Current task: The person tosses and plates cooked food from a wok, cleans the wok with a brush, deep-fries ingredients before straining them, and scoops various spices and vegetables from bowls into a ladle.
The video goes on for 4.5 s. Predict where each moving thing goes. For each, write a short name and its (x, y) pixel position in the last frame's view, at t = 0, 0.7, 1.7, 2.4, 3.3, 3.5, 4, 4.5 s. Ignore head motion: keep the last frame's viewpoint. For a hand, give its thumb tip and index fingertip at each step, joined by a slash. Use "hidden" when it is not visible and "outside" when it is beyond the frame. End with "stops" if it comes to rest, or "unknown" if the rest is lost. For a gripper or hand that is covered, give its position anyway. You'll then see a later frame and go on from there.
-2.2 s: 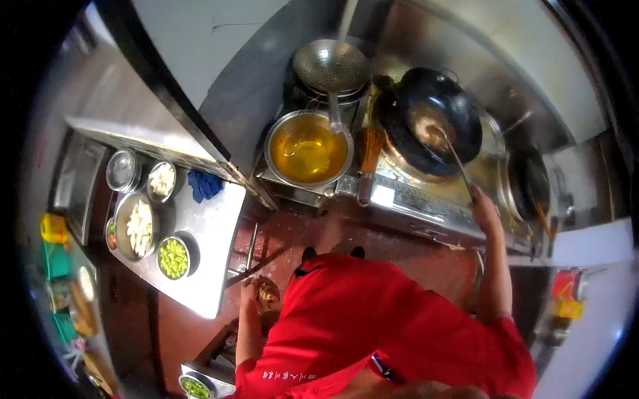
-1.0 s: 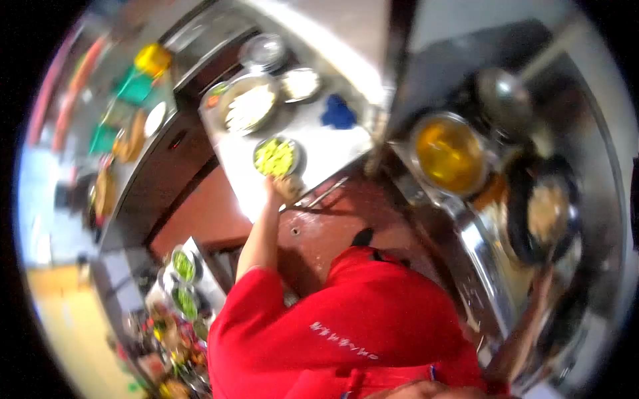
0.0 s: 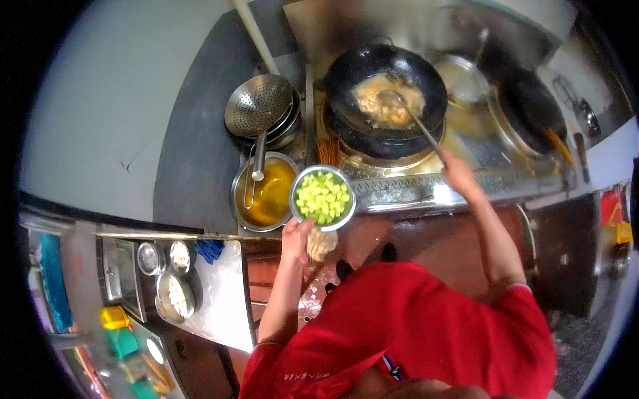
long-handled steel ladle: (414, 120) (435, 134) (420, 146) (412, 88) (392, 119) (401, 106) (391, 112) (407, 122)
small steel bowl: (323, 198) (364, 53) (215, 279) (199, 276) stops
beige cloth: (321, 243) (342, 63) (232, 289) (314, 323) (313, 313) hidden hidden hidden
left hand: (312, 220)/(313, 213) (359, 74)/(354, 78) (218, 290)/(222, 285) (302, 317)/(305, 318) (303, 307)/(305, 308) (307, 312)/(309, 313) (310, 314)/(311, 316) (307, 310)/(309, 311)
right hand: (450, 169)/(442, 144) (448, 203)/(454, 176) (450, 197)/(443, 172) (427, 133)/(428, 112) (423, 171)/(422, 148) (425, 151)/(425, 130) (412, 140)/(412, 132) (439, 155)/(438, 145)

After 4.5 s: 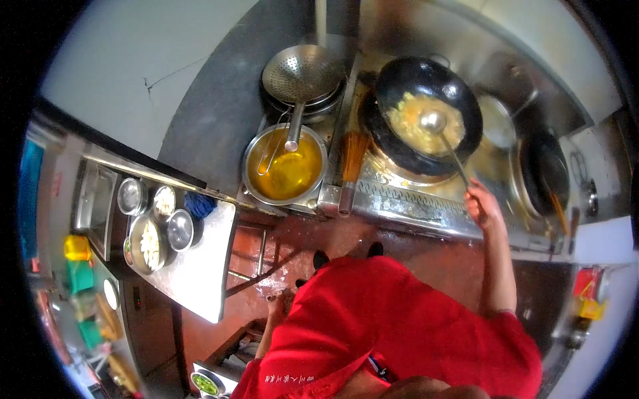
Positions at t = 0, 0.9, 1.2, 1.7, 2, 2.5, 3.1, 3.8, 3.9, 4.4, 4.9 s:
long-handled steel ladle: (448, 147) (439, 148) (437, 132) (452, 140) (461, 133) (456, 141) (449, 149) (432, 136) (438, 145) (462, 148) (446, 119)
right hand: (468, 187)/(468, 178) (470, 188)/(471, 176) (448, 161)/(448, 153) (472, 182)/(474, 163) (460, 173)/(466, 156) (491, 190)/(490, 174) (448, 178)/(454, 167) (446, 196)/(448, 172) (455, 208)/(457, 181) (453, 176)/(462, 163) (444, 164)/(450, 148)

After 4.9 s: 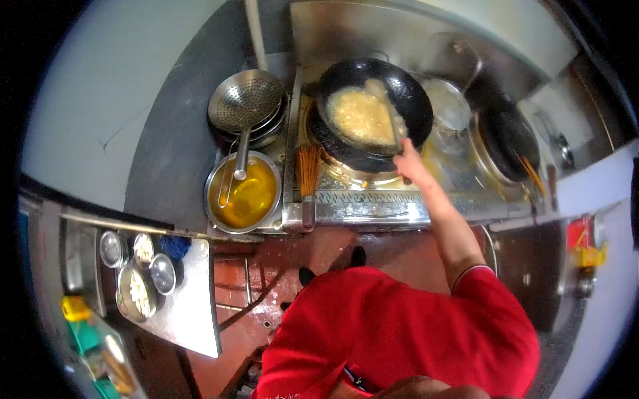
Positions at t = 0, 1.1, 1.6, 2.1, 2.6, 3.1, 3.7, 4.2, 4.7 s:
long-handled steel ladle: (389, 113) (443, 117) (510, 98) (514, 88) (432, 149) (412, 120) (379, 124) (389, 143) (418, 145)
beige cloth: hidden hidden hidden hidden hidden (288, 302) (285, 305) (298, 303) (298, 313)
steel swivel faucet: (477, 60) (477, 60) (497, 66) (477, 48) stops
left hand: (282, 318)/(281, 318) (297, 282)/(297, 282) (301, 293)/(300, 292) (299, 300)/(299, 300) (299, 308)/(299, 307) (277, 289)/(280, 288) (276, 294)/(279, 296) (294, 290)/(296, 294) (285, 299)/(289, 301)
right hand: (396, 158)/(400, 140) (464, 183)/(464, 160) (498, 130)/(507, 122) (508, 97)/(514, 92) (490, 185)/(475, 164) (412, 170)/(420, 151) (390, 169)/(392, 150) (436, 193)/(427, 169) (476, 184)/(460, 160)

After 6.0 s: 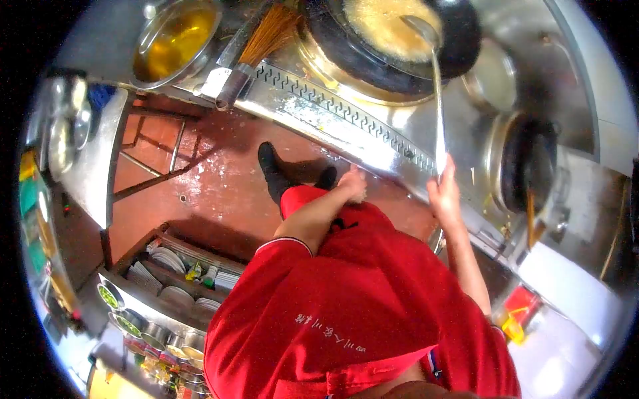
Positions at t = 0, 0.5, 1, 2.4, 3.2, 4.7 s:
long-handled steel ladle: (437, 90) (443, 89) (454, 42) (443, 78) outside hidden
black wok: (399, 25) (399, 25) (399, 25) (399, 25) outside hidden
beige cloth: hidden hidden (272, 189) (337, 63) (309, 29) outside
left hand: (361, 185)/(358, 169) (352, 176)/(347, 165) (258, 167)/(280, 168) (320, 29)/(345, 39) (312, 8)/(315, 8) unknown
right hand: (434, 180)/(447, 154) (455, 191)/(463, 162) (463, 116)/(468, 91) (420, 166)/(439, 148) (517, 15)/(512, 4) unknown

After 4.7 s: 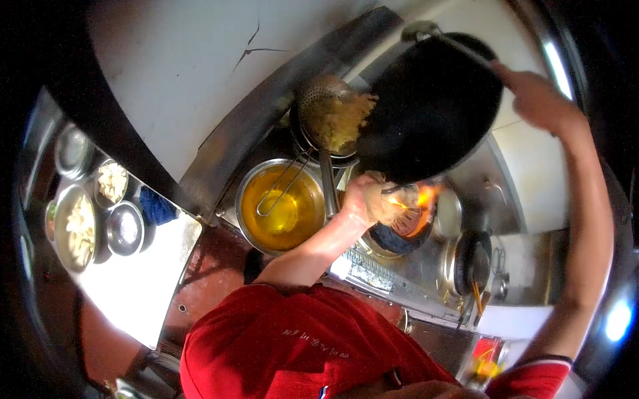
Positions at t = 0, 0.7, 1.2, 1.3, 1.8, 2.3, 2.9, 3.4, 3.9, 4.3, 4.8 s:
long-handled steel ladle: (459, 47) (466, 233) (354, 276) (345, 276) (341, 290) (410, 326) (405, 372) outside outside outside outside
black wok: (427, 108) (413, 252) (409, 274) (408, 275) (405, 273) (408, 275) (415, 304) stops
beige cloth: (379, 201) (373, 298) (364, 334) (354, 336) (333, 328) (333, 354) (382, 370) outside outside outside outside
left hand: (376, 179)/(383, 180) (382, 290)/(380, 280) (376, 321)/(381, 321) (369, 320)/(373, 322) (343, 318)/(349, 318) (348, 349)/(346, 348) (382, 365)/(383, 368) outside outside outside outside
right hand: (527, 94)/(496, 62) (466, 290)/(473, 269) (375, 332)/(372, 304) (363, 330)/(361, 303) (365, 342)/(354, 322) (383, 389)/(392, 366) outside/(364, 398) outside outside outside outside

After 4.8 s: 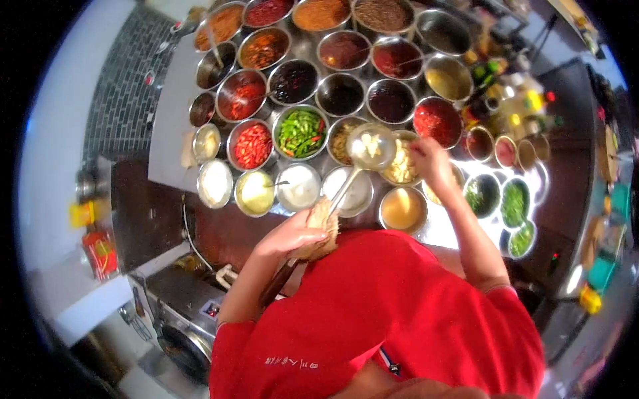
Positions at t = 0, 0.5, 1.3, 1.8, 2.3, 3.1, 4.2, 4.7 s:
long-handled steel ladle: (345, 187) (355, 171) (387, 173) (355, 170) (318, 175) (345, 164) (427, 181) (428, 184)
beige cloth: (321, 229) (323, 219) (352, 213) (329, 226) (301, 231) (320, 218) (389, 220) (394, 217)
left hand: (329, 236)/(337, 216) (330, 225)/(337, 204) (360, 219)/(367, 205) (337, 228)/(342, 209) (305, 235)/(311, 214) (325, 221)/(329, 202) (398, 225)/(404, 207) (401, 224)/(407, 208)
right hand: (414, 153)/(412, 145) (435, 120)/(434, 108) (451, 133)/(451, 127) (440, 97)/(446, 89) (422, 57)/(427, 59) (353, 47)/(357, 49) (507, 179)/(499, 181) (530, 198)/(521, 196)

